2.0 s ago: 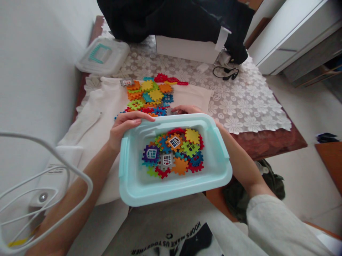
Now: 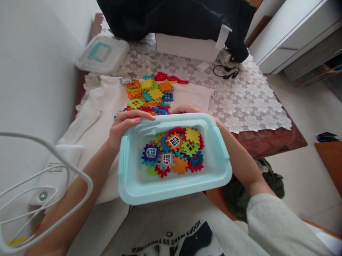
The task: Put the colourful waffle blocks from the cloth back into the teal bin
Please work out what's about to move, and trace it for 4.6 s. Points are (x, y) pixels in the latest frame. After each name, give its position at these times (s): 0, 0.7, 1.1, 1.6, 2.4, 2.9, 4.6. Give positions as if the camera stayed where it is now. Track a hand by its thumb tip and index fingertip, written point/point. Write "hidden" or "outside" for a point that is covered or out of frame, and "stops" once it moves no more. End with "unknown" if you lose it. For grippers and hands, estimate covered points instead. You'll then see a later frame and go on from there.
grey waffle blocks: (189, 105) (207, 100) (185, 165) stops
right hand: (177, 123)/(172, 119) (217, 95)/(190, 89) (183, 102)/(173, 99) (173, 120)/(169, 113) (176, 123)/(174, 120) unknown

